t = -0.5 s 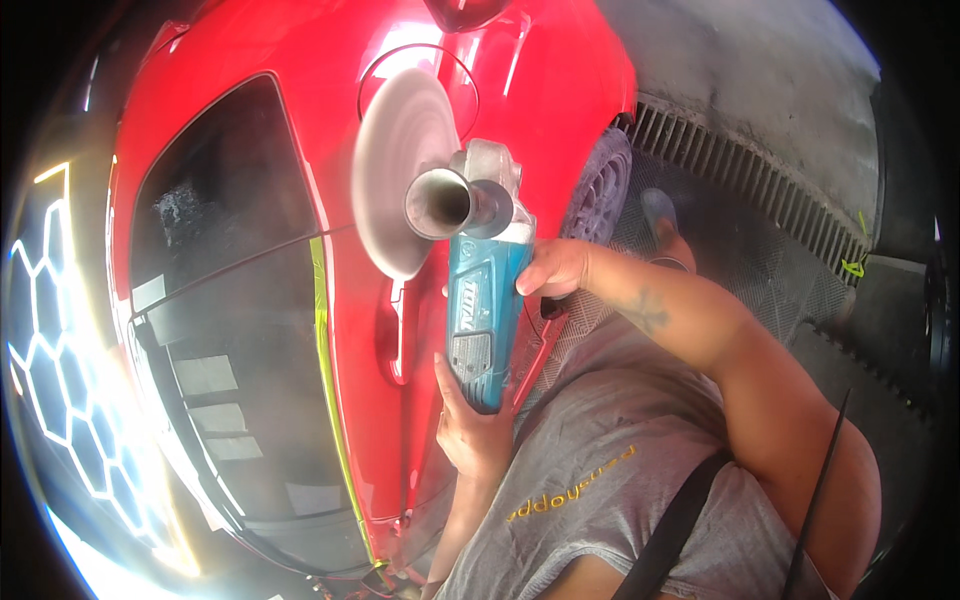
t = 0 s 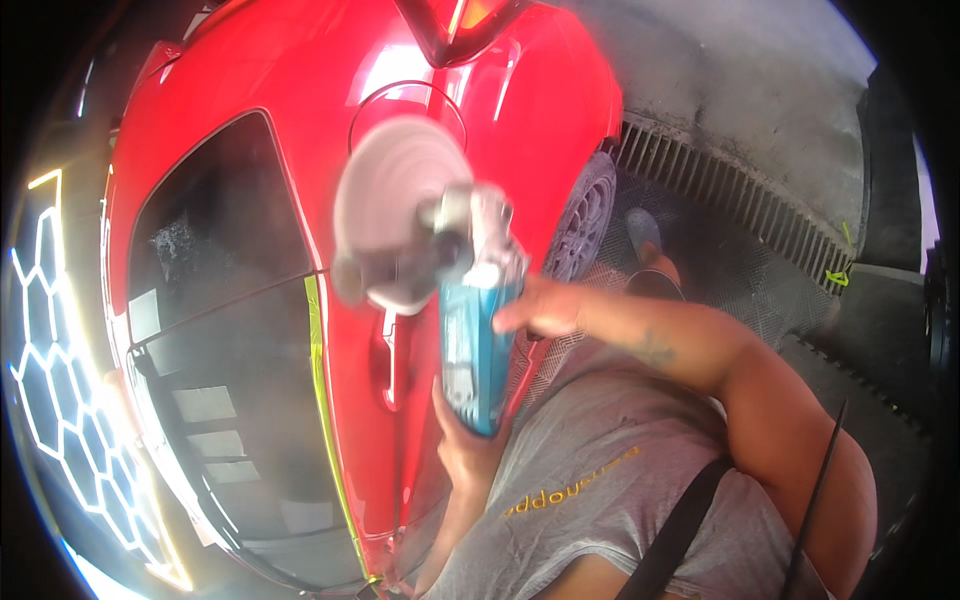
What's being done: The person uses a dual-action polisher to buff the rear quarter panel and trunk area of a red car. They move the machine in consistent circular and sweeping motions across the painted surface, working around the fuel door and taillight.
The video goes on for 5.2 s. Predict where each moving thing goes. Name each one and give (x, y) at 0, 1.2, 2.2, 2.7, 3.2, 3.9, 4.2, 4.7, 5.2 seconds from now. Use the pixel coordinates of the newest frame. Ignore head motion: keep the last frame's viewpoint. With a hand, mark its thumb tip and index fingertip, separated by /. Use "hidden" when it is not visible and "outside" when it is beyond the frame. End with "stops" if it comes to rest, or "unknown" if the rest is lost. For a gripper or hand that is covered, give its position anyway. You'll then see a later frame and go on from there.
teal electric polisher with white pad: (462, 270) (574, 130) (540, 241) (538, 227) (458, 300) (412, 53) (486, 155) (323, 42) (440, 122)
left hand: (506, 413)/(429, 378) (603, 211)/(538, 180) (596, 284)/(573, 294) (599, 264)/(577, 273) (516, 343)/(500, 346) (416, 103)/(373, 121) (511, 199)/(471, 204) (307, 67)/(293, 107) (440, 169)/(401, 181)
right hand: (490, 326)/(458, 296) (658, 163)/(601, 119) (629, 217)/(539, 184) (627, 201)/(530, 171) (553, 257)/(447, 227) (593, 23)/(558, 23) (627, 77)/(578, 59) outside (608, 94)/(562, 69)

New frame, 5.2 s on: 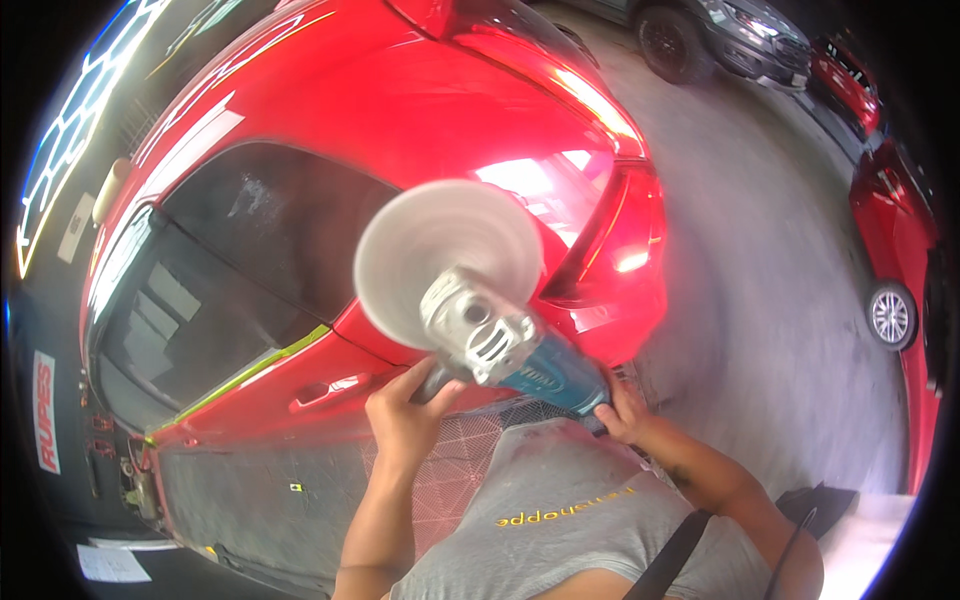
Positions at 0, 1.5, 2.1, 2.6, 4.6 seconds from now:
teal electric polisher with white pad: (492, 330) (460, 168) (259, 170) (276, 199) (562, 300)
left hand: (456, 385)/(431, 358) (385, 235)/(359, 206) (155, 192)/(159, 183) (169, 237)/(168, 229) (509, 383)/(494, 344)
right hand: (590, 412)/(595, 360) (559, 353)/(577, 273) (414, 389)/(397, 210) (450, 392)/(423, 251) (607, 413)/(629, 364)

